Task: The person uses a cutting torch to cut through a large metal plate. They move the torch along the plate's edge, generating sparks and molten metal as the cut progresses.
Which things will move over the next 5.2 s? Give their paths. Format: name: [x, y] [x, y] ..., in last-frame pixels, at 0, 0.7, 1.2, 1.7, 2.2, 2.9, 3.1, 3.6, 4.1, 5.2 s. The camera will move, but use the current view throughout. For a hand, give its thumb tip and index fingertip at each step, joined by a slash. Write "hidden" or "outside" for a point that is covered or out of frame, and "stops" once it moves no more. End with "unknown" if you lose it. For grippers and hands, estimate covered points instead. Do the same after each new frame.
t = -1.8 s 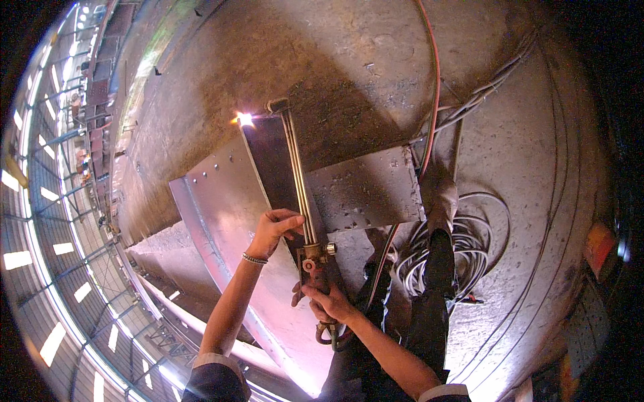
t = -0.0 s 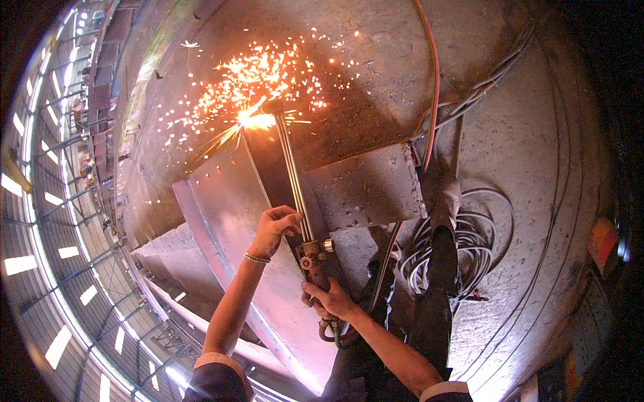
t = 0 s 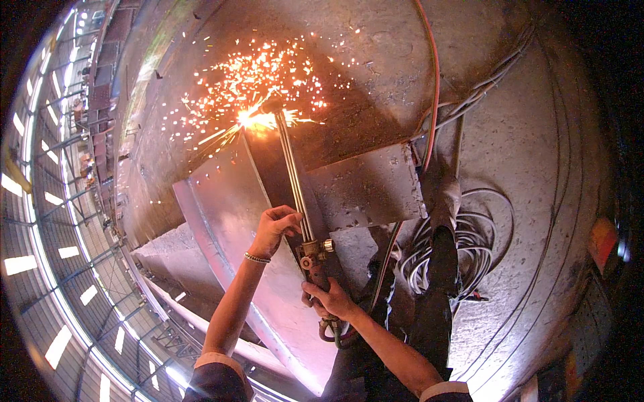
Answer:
gas cutting torch: [305, 227] [305, 222] [305, 222] [304, 223] [304, 223] [304, 223] [304, 223] [314, 224] [384, 183] [289, 186]
left hand: [297, 215]/[298, 218] [298, 210]/[297, 214] [297, 210]/[296, 214] [297, 211]/[296, 215] [296, 212]/[295, 215] [296, 213]/[293, 217] [296, 213]/[294, 217] [300, 211]/[304, 213] [295, 207]/[286, 208] [314, 209]/[307, 202]
right hand: [304, 286]/[309, 299] [305, 282]/[309, 292] [305, 282]/[309, 293] [305, 283]/[308, 290] [305, 284]/[309, 292] [304, 284]/[309, 290] [304, 286]/[309, 291] [311, 290]/[304, 277] [375, 260]/[379, 244] [309, 265]/[315, 268]

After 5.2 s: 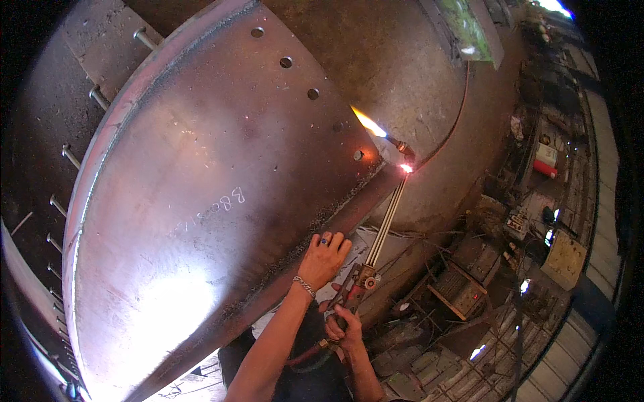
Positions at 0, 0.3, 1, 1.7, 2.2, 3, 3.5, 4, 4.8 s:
gas cutting torch: [377, 249] [376, 251] [407, 230] [401, 220] [381, 236] [366, 249] [345, 252] [332, 258] [323, 258]
left hand: [337, 252]/[341, 246] [338, 252]/[342, 245] [317, 254]/[312, 238] [296, 264]/[291, 250] [286, 249]/[283, 241] [345, 222]/[345, 212] [357, 224]/[346, 227] [357, 241]/[345, 242] [339, 235]/[331, 225]
right hand: [341, 305]/[328, 304] [339, 308]/[331, 293] [380, 285]/[377, 290] [393, 273]/[396, 281] [379, 288]/[369, 282] [355, 298]/[349, 297] [326, 307]/[323, 313] [311, 317]/[295, 324] [311, 297]/[306, 311]

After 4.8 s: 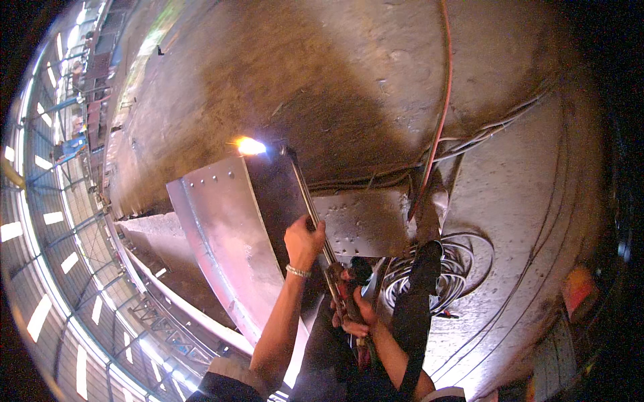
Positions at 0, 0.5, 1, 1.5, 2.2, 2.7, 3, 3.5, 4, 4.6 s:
gas cutting torch: [324, 251] [332, 231] [321, 243] stops
left hand: [322, 222]/[311, 219] [335, 211]/[334, 207] [311, 237]/[317, 229] [311, 239]/[315, 237] stops
right hand: [360, 290]/[329, 309] [316, 290]/[321, 300] [319, 298]/[315, 300] [317, 305]/[321, 311] [320, 307]/[318, 298] [319, 304]/[318, 308] [319, 304]/[317, 299] stops

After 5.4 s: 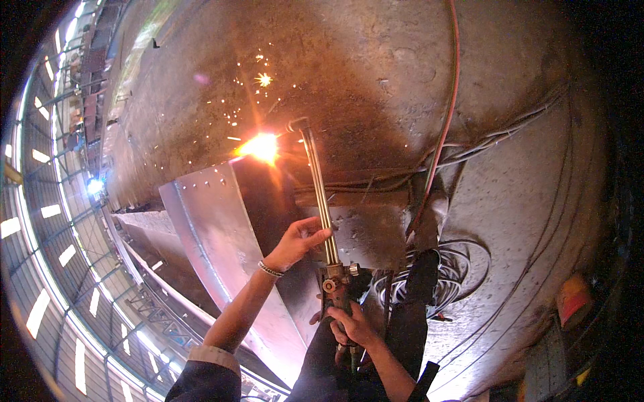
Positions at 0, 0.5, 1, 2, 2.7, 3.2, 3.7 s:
gas cutting torch: [330, 246] [325, 253] stops
left hand: [328, 231]/[333, 227] [327, 238]/[329, 235] [323, 246]/[319, 240] [323, 246]/[320, 240] unknown
right hand: [331, 311]/[322, 304] [331, 314]/[323, 312] [322, 315]/[321, 322] [323, 313]/[323, 318] stops

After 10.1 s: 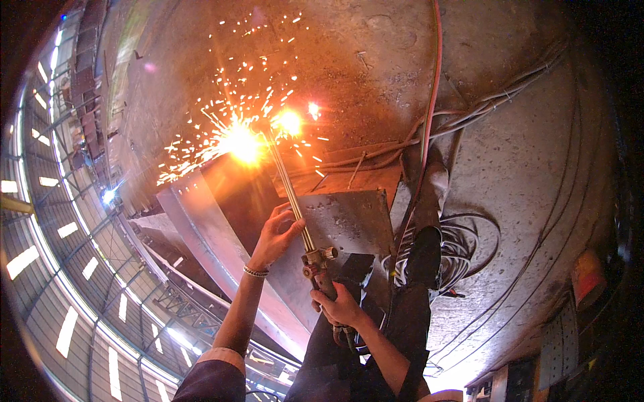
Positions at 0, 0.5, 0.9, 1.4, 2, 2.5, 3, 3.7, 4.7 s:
right hand: [312, 295]/[316, 298] [314, 295]/[318, 299] [313, 294]/[317, 297] [313, 293]/[317, 298] [313, 291]/[317, 294] [314, 293]/[317, 296] [313, 295]/[317, 296] [316, 285]/[315, 285] [316, 293]/[309, 292]

